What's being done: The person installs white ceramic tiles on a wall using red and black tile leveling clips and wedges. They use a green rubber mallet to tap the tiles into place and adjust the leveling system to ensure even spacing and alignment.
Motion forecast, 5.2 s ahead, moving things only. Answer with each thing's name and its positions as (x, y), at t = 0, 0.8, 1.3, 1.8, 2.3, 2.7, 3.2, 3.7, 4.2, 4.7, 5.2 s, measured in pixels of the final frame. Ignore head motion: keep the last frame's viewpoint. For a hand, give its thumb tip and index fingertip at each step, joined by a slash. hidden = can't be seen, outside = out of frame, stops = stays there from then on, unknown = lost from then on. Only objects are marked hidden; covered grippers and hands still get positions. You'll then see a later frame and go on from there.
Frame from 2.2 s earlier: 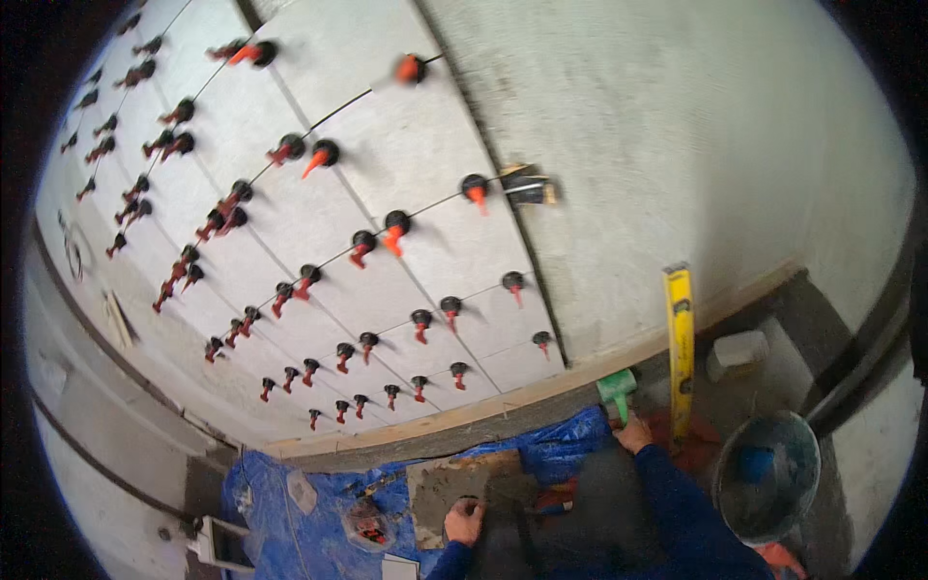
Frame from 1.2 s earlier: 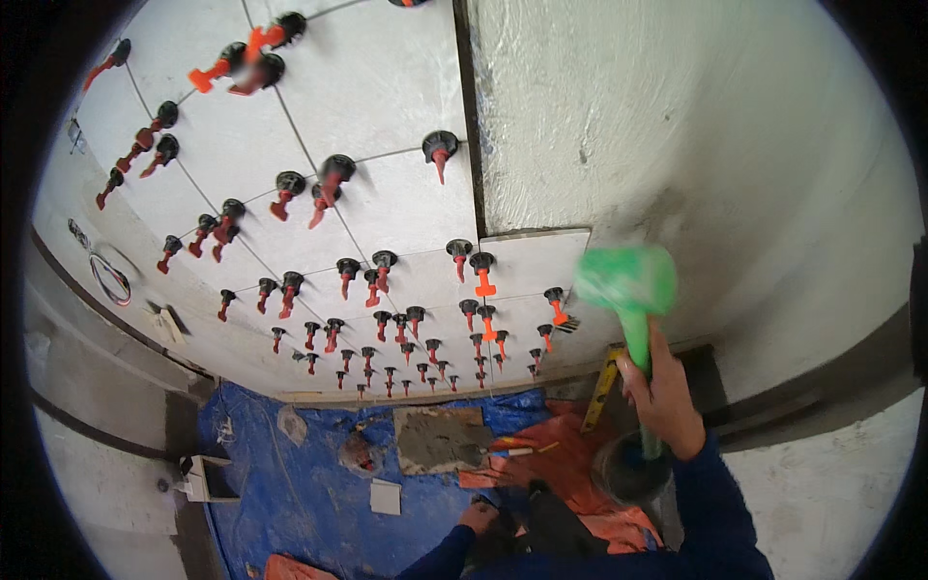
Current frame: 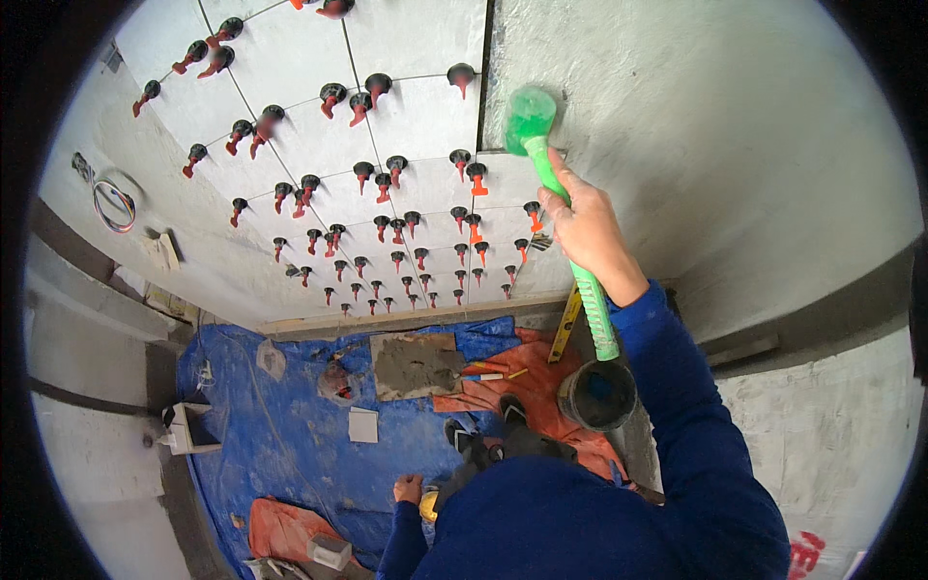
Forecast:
green rubber mallet: (551, 181) (549, 188) (574, 191) (575, 242) (572, 246) (601, 226) (589, 200) (581, 193) (581, 197) (598, 193) (604, 211)
left hand: (420, 474)/(418, 476) (432, 469)/(429, 474) (431, 470)/(426, 474) (416, 476)/(413, 479) (426, 484)/(421, 487) (425, 476)/(419, 478) (436, 471)/(429, 472) (476, 347)/(472, 334) (509, 205)/(494, 155) stops
right hand: (546, 194)/(551, 150) (544, 198)/(547, 157) (567, 204)/(574, 171) (576, 238)/(580, 223) (576, 239)/(574, 224) (594, 234)/(609, 206) (583, 213)/(588, 182) (576, 211)/(583, 177) (577, 212)/(583, 174) (593, 213)/(605, 175) (602, 220)/(609, 194)

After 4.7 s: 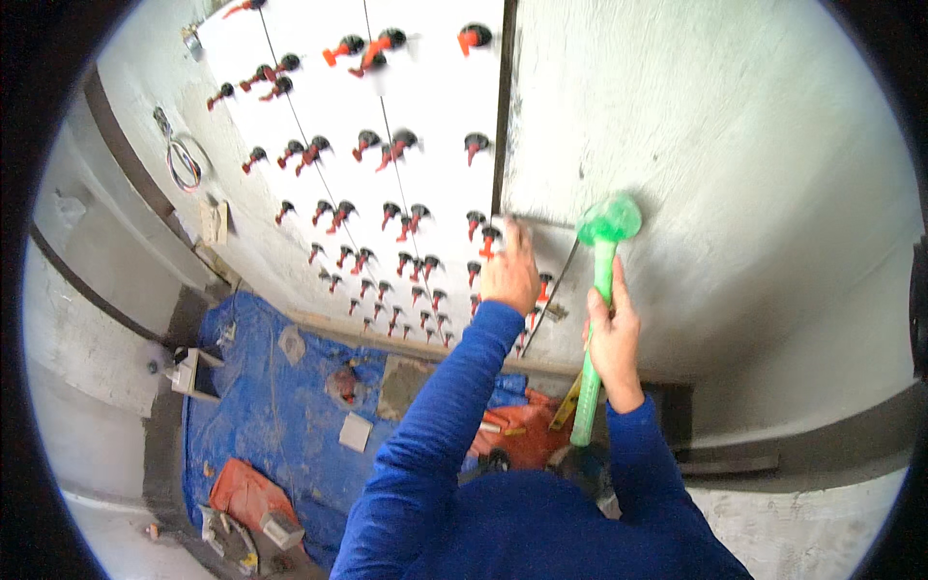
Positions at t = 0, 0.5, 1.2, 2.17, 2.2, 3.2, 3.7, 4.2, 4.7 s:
green rubber mallet: (602, 275) (607, 295) (606, 274) (599, 370) (596, 383) (518, 400) stops
left hand: (522, 265)/(514, 224) (518, 265)/(514, 221) (519, 270)/(515, 222) (481, 409)/(485, 387) (469, 436)/(476, 418) (454, 461)/(453, 460) (459, 413)/(456, 411) stops
right hand: (591, 295)/(614, 259) (600, 303)/(618, 279) (591, 288)/(619, 254) (585, 385)/(608, 356) (584, 401)/(607, 374) (511, 419)/(514, 413) (517, 408)/(514, 400) stops

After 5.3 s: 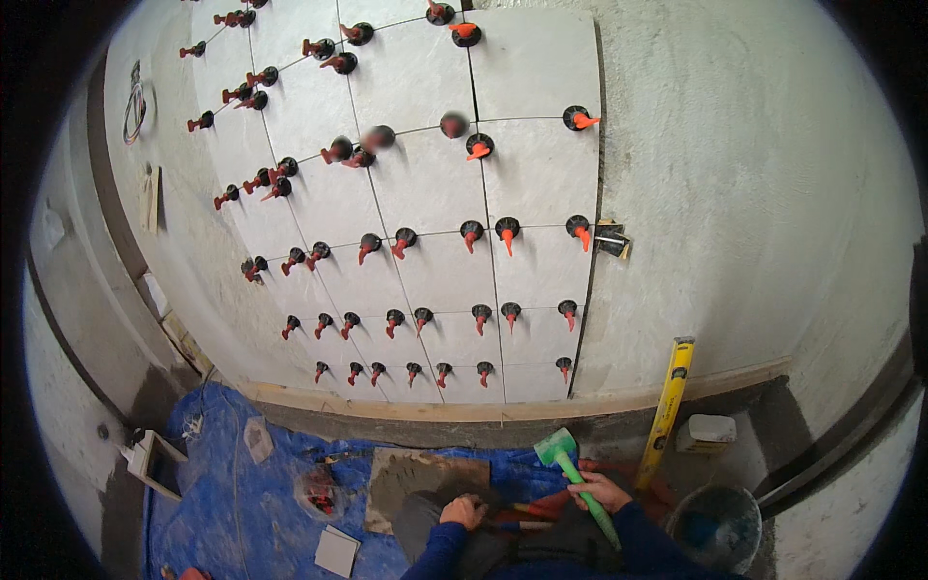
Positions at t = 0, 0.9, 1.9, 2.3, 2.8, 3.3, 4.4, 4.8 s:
green rubber mallet: (571, 471) (575, 471) (574, 478) (568, 477) (565, 477) (583, 466) (607, 412) (598, 416)
left hand: (486, 506)/(479, 501) (496, 497)/(492, 497) (496, 490)/(493, 490) (493, 493)/(488, 492) (488, 497)/(484, 496) (479, 501)/(475, 499) (478, 522)/(468, 518) (476, 527)/(467, 521)
right hand: (571, 487)/(564, 478) (578, 486)/(573, 481) (578, 491)/(577, 493) (571, 493)/(570, 494) (568, 491)/(569, 493) (580, 484)/(580, 481) (591, 426)/(604, 417) (587, 429)/(596, 421)

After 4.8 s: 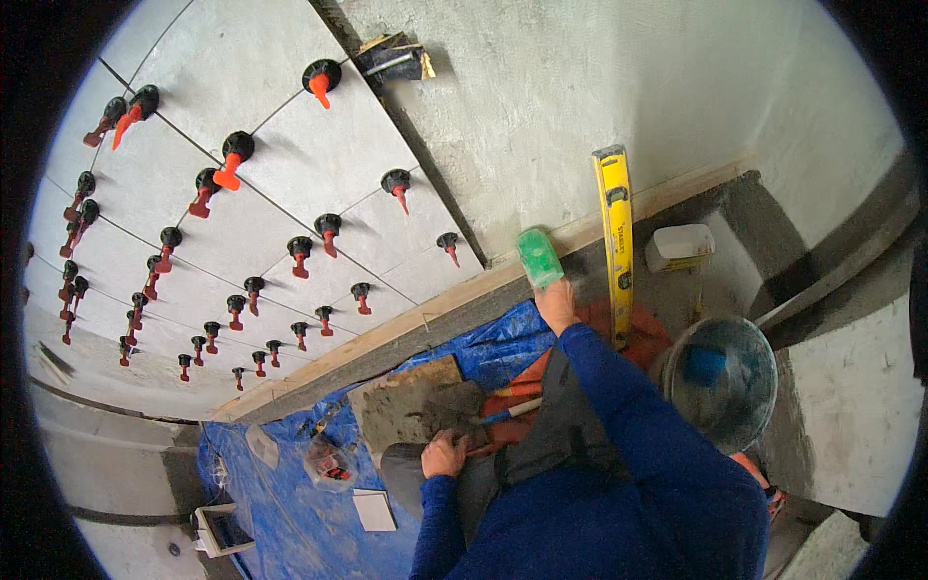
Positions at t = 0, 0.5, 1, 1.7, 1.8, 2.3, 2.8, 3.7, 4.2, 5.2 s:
left hand: (465, 438)/(455, 434) (465, 436)/(453, 432) (462, 439)/(450, 435) (430, 427)/(426, 426) (430, 425)/(427, 423) (439, 417)/(433, 417) (434, 417)/(428, 417) (435, 420)/(431, 420) (215, 254)/(200, 284) (237, 132)/(177, 163)
right hand: (535, 285)/(542, 272) (526, 286)/(549, 266) (531, 290)/(552, 273) (458, 35)/(470, 17) outside unknown

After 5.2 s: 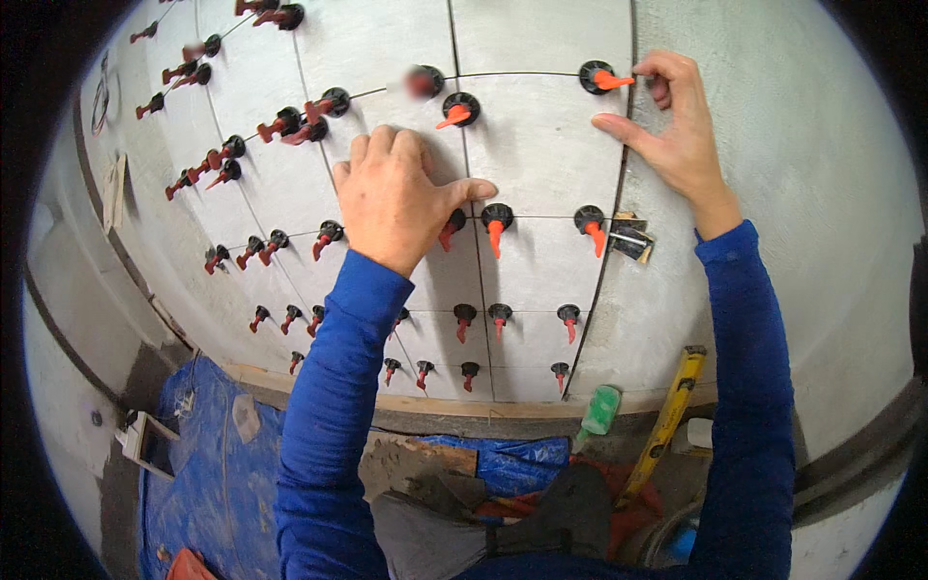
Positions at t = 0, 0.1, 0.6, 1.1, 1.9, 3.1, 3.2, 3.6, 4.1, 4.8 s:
left hand: (488, 194)/(419, 169) (485, 195)/(418, 170) (482, 191)/(422, 164) (485, 191)/(421, 162) (484, 190)/(425, 158) (436, 173)/(398, 160) (435, 172)/(398, 161) (448, 173)/(413, 165) (478, 154)/(425, 167) (484, 157)/(426, 168)
right hand: (598, 123)/(636, 69) (595, 124)/(635, 70) (601, 101)/(624, 104) (600, 101)/(624, 109) (593, 110)/(626, 113) (591, 91)/(622, 107) (591, 92)/(623, 108) (592, 103)/(628, 115) (595, 107)/(625, 109) (599, 109)/(626, 114)

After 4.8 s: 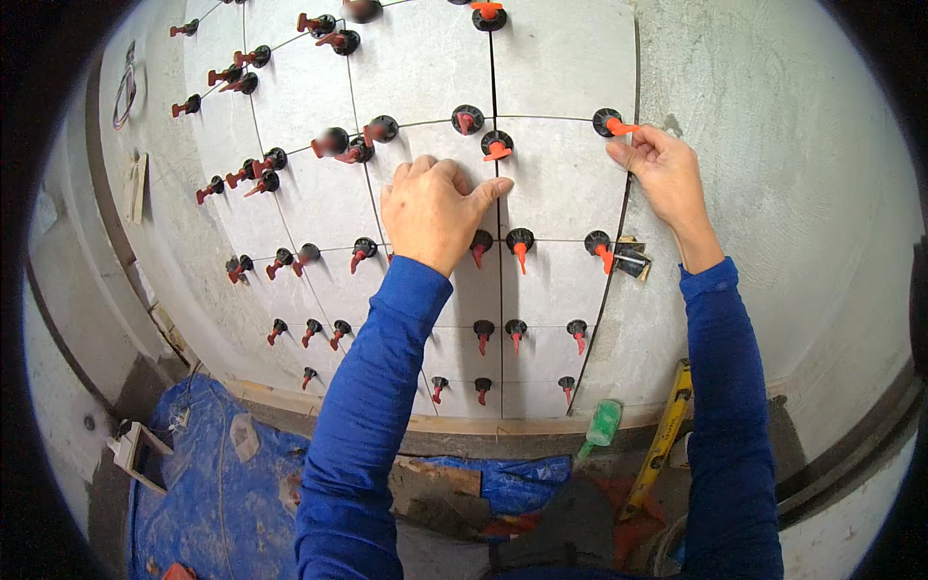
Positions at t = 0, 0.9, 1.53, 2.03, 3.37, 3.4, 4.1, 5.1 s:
left hand: (508, 188)/(455, 196) (498, 191)/(452, 192) (498, 270)/(512, 234) (573, 294)/(592, 265) (567, 264)/(574, 237) (572, 265)/(573, 241) (595, 240)/(570, 254) (588, 238)/(563, 272)
right hand: (605, 147)/(626, 151) (601, 146)/(627, 150) (595, 145)/(622, 155) (590, 146)/(616, 153) (588, 150)/(618, 159) (588, 150)/(618, 160) (587, 145)/(609, 154) (585, 143)/(604, 148)

